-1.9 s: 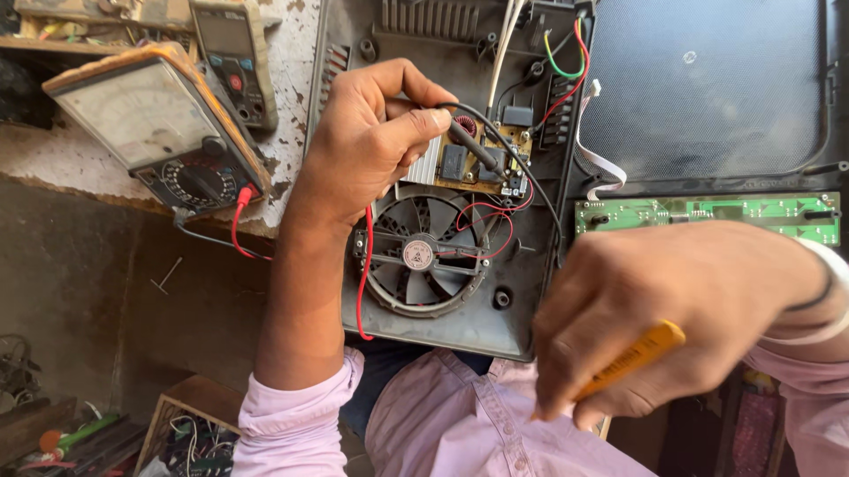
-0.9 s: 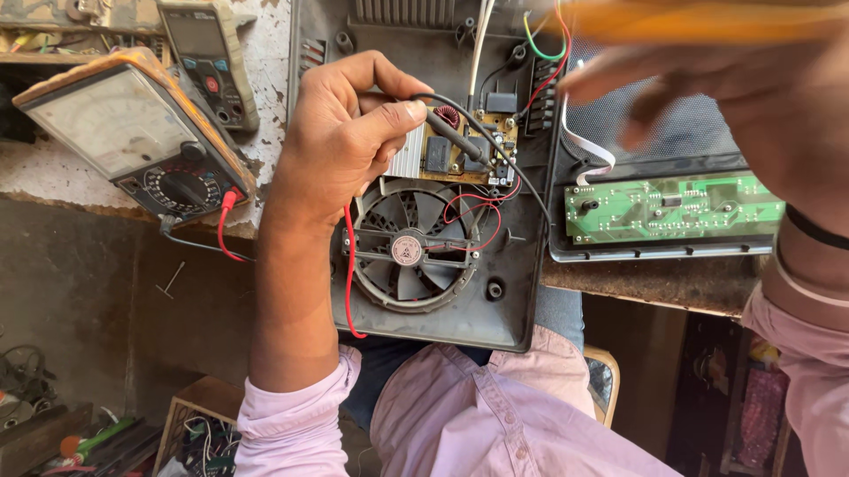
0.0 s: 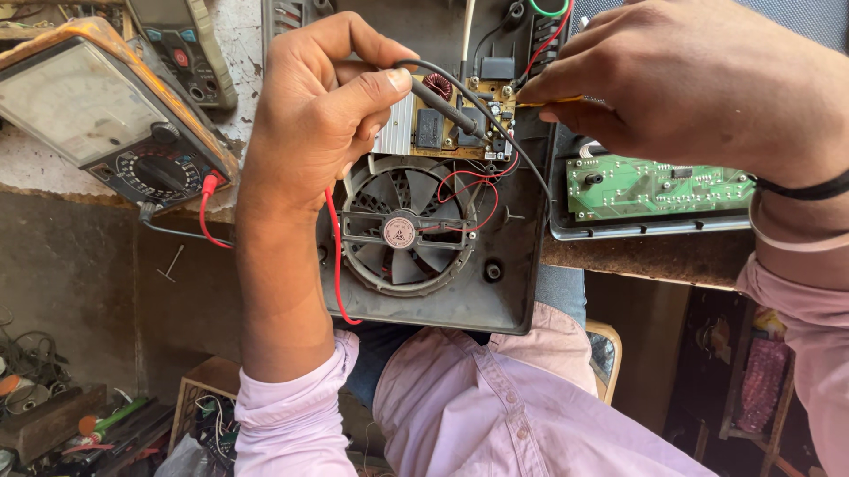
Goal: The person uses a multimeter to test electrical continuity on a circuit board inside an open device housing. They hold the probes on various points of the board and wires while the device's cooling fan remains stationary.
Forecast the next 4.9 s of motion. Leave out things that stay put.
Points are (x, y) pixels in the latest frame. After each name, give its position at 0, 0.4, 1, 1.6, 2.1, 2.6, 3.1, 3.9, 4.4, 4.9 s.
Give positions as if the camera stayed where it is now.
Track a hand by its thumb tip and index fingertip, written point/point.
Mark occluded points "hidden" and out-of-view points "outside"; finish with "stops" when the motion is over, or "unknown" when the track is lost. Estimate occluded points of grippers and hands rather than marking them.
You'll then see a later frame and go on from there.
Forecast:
yellow tweezers: (568, 99) (535, 99) (542, 97) (526, 85) (513, 64) (506, 60) (499, 57) (494, 48) stops
black multimeter probe: (443, 107) (446, 106) (443, 106) (444, 104) (439, 104) (434, 105) (427, 103) (425, 100) (431, 99) (433, 98)
left hand: (405, 74)/(405, 68) (406, 77)/(407, 70) (405, 79)/(410, 67) (404, 74)/(410, 65) (400, 75)/(404, 65) (396, 76)/(399, 69) (391, 74)/(380, 105) (389, 72)/(378, 103) (393, 68)/(385, 86) (396, 67)/(396, 66)
right hand: (556, 126)/(529, 100) (545, 121)/(519, 94) (543, 114)/(521, 88) (519, 105)/(504, 75) (510, 86)/(488, 45) unknown

